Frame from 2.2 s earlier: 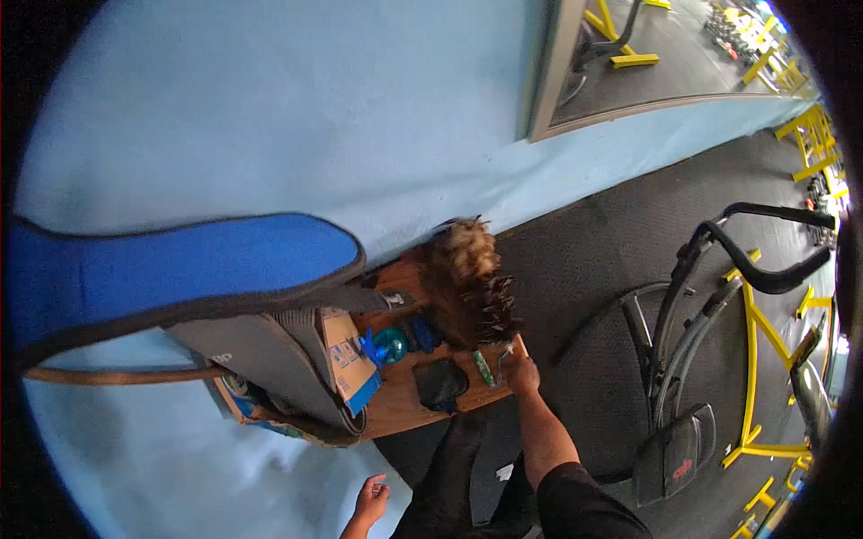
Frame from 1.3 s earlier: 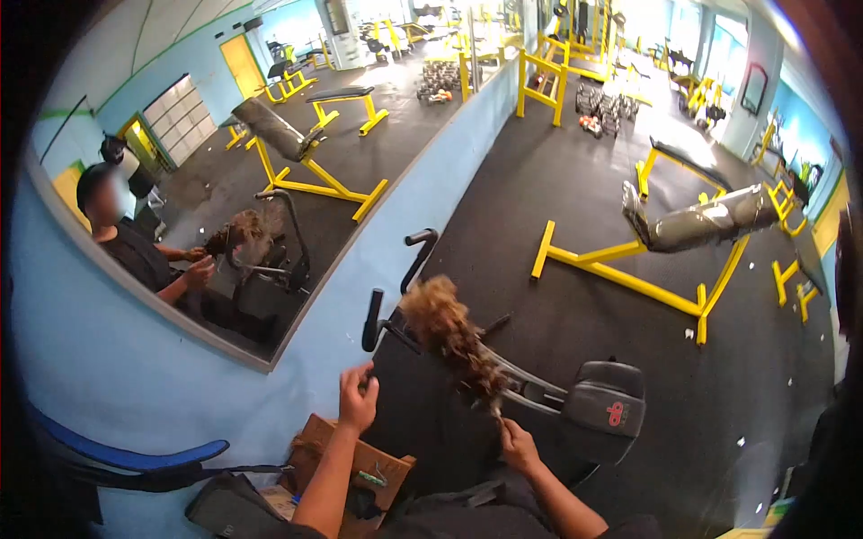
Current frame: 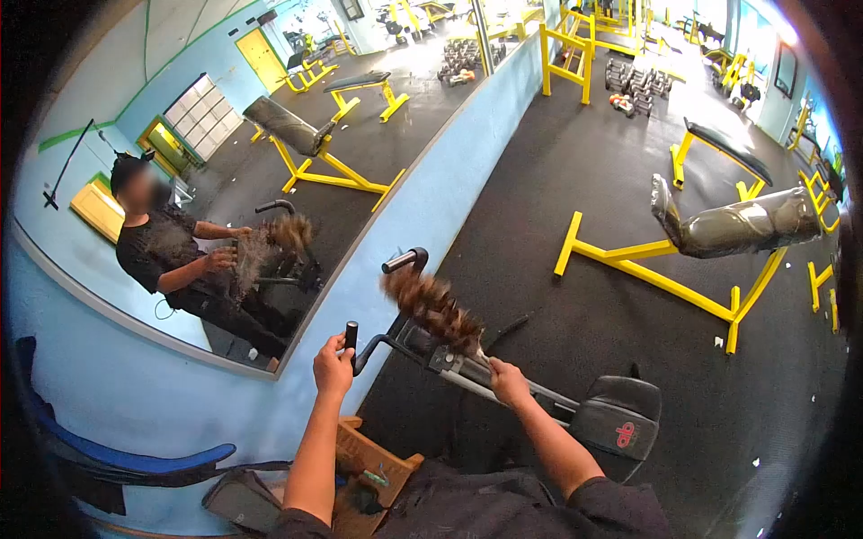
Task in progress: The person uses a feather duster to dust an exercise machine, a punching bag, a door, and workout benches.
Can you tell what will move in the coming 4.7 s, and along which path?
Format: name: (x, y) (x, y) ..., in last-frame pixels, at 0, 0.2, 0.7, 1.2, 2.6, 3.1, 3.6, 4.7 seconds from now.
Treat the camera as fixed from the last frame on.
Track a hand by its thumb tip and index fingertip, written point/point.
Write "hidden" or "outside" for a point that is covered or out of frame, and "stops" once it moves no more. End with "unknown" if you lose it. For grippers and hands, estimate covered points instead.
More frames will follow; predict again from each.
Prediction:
brown feather duster: (442, 314) (445, 304) (402, 365) (404, 396) (424, 409) (412, 371) (403, 359) (525, 486)
left hand: (350, 353)/(343, 336) (351, 351)/(345, 335) (352, 353)/(348, 334) (352, 352)/(348, 333) (317, 332)/(336, 324) (350, 337)/(357, 349) (346, 337)/(355, 351) (440, 362)/(438, 344)
right hand: (492, 369)/(490, 363) (484, 377)/(483, 370) (404, 423)/(405, 424) (400, 451)/(399, 454) (427, 473)/(431, 476) (379, 413)/(375, 417) (381, 414)/(377, 417) (491, 502)/(487, 505)

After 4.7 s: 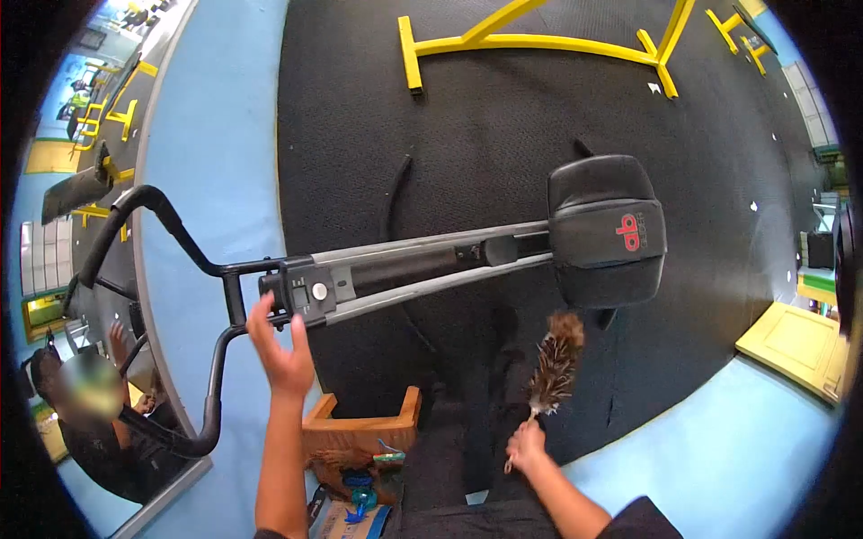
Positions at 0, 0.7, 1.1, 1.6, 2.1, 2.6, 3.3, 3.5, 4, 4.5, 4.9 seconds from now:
brown feather duster: (553, 375) (399, 307) (534, 281) (520, 251) (578, 233) (662, 330) (611, 356) (654, 403) (714, 344) (698, 245) (700, 275)
left hand: (296, 323)/(271, 299) (309, 296)/(287, 277) (349, 323)/(341, 286) (407, 316)/(416, 293) (538, 309)/(538, 285) (541, 322)/(542, 294) (492, 387)/(487, 357) (468, 413)/(457, 384) (548, 389)/(534, 359) (694, 326)/(686, 314) (685, 283)/(674, 268)
right hand: (526, 420)/(523, 429) (457, 375)/(458, 377) (550, 356)/(550, 362) (566, 321)/(564, 327) (621, 290)/(617, 295) (625, 376)/(619, 382) (605, 428)/(601, 434) (625, 452)/(616, 459) (685, 408)/(678, 412) (707, 303)/(702, 296) (713, 325)/(708, 322)

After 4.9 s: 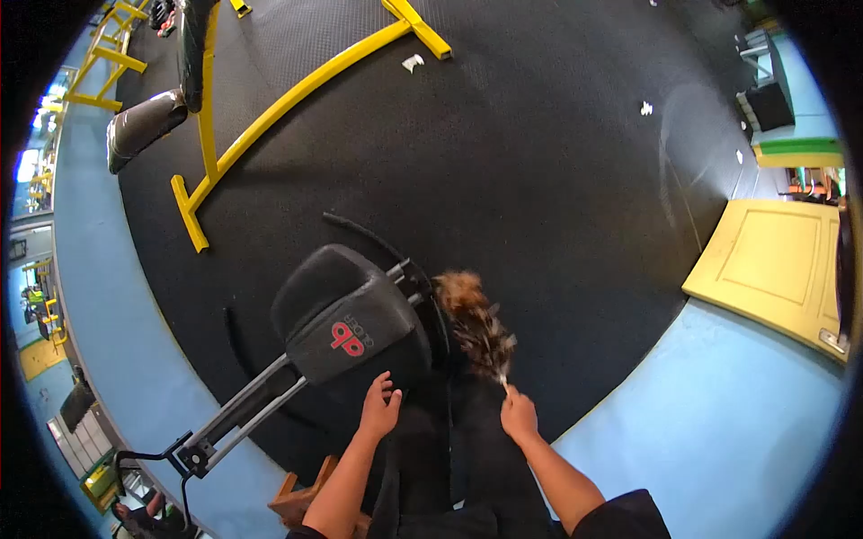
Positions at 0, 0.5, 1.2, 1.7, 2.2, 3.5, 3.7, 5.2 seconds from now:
brown feather duster: (481, 333) (407, 245) (419, 242) (461, 269) (471, 367) (616, 184) (628, 78) (143, 10)
left hand: (398, 394)/(388, 375) (397, 293)/(346, 280) (405, 307)/(351, 293) (393, 302)/(348, 281) (435, 389)/(405, 380) (568, 348)/(501, 298) (579, 303)/(496, 240) (144, 20)/(137, 34)
right hand: (507, 399)/(506, 391) (466, 275)/(462, 267) (474, 229)/(468, 229) (514, 284)/(514, 282) (504, 369)/(504, 365) (676, 312)/(666, 292) (711, 264)/(698, 239) outside

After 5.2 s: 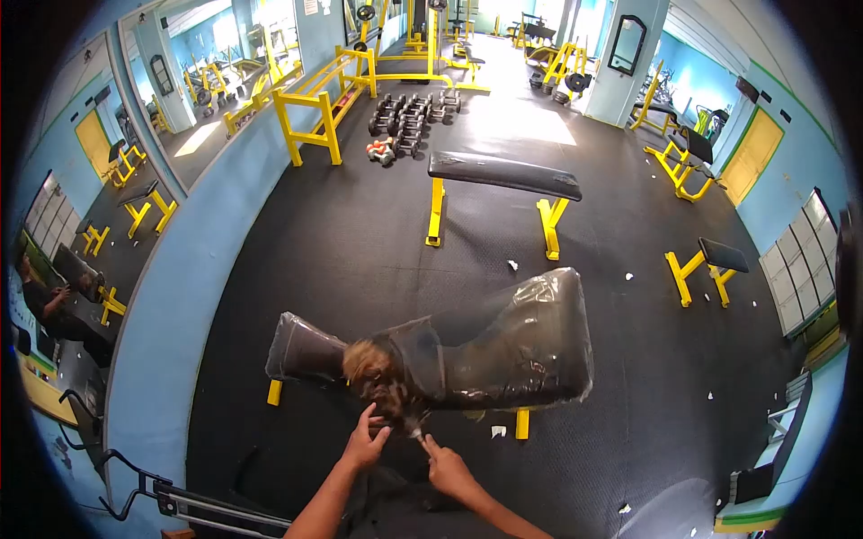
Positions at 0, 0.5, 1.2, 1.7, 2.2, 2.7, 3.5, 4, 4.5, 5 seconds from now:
brown feather duster: (390, 392) (541, 296) (420, 340) (279, 346) (300, 362) (364, 385) (266, 341) (483, 312) (595, 364) (544, 405)
left hand: (390, 431)/(374, 405) (377, 391)/(372, 366) (291, 358)/(288, 331) (273, 342)/(280, 345) (259, 317)/(281, 324) (317, 357)/(319, 350) (270, 350)/(280, 354) (300, 344)/(302, 353) (525, 377)/(538, 328) (576, 405)/(587, 358)
right hand: (436, 458)/(435, 431) (500, 418)/(520, 389) (385, 417)/(396, 403) (302, 410)/(304, 398) (323, 427)/(324, 422) (373, 450)/(377, 448) (279, 407)/(279, 410) (445, 413)/(454, 412) (580, 472)/(585, 464) (517, 454)/(511, 453)

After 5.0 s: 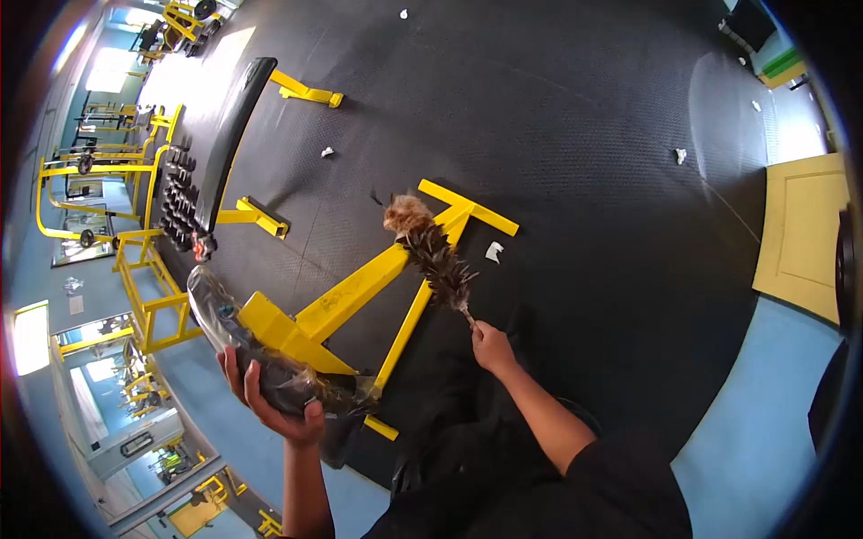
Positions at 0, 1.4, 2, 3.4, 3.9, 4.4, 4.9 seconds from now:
brown feather duster: (434, 259) (420, 365) (414, 289) (479, 203) (373, 254) (392, 374) (396, 376)
left hand: (317, 405)/(253, 365) (292, 409)/(244, 359) (312, 418)/(240, 363) (287, 286)/(257, 271) (254, 375)/(223, 349) (281, 441)/(257, 407) (294, 435)/(280, 402)
right hand: (473, 332)/(471, 335) (487, 406)/(487, 407) (475, 336)/(477, 338) (504, 248)/(504, 251) (426, 315)/(424, 321) (420, 397)/(421, 399) (432, 396)/(432, 396)

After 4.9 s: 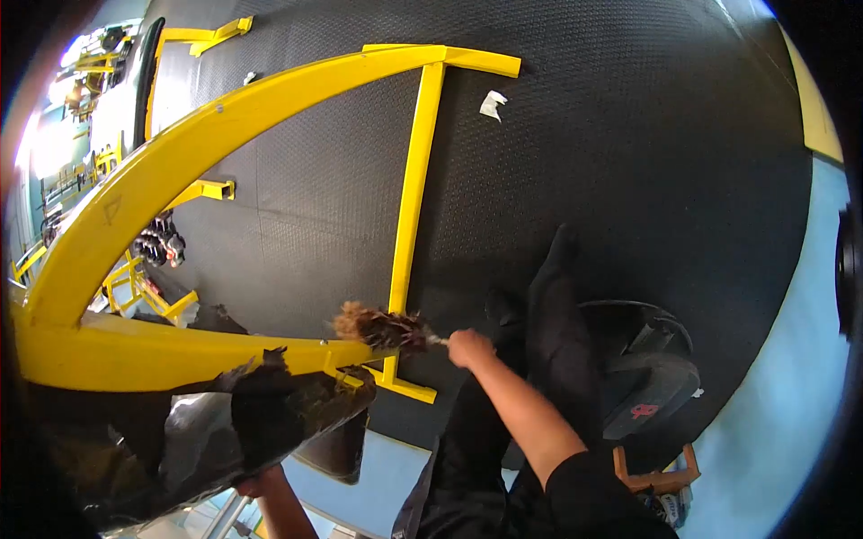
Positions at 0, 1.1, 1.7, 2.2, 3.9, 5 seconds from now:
brown feather duster: (394, 330) (412, 263) (371, 391) hidden hidden hidden
left hand: (208, 496)/(182, 439) (248, 439)/(199, 444) (237, 481)/(183, 456) (413, 481)/(418, 480) unknown
right hand: (458, 348)/(459, 346) (459, 309)/(456, 309) (423, 412)/(424, 403) (413, 415)/(419, 401) unknown

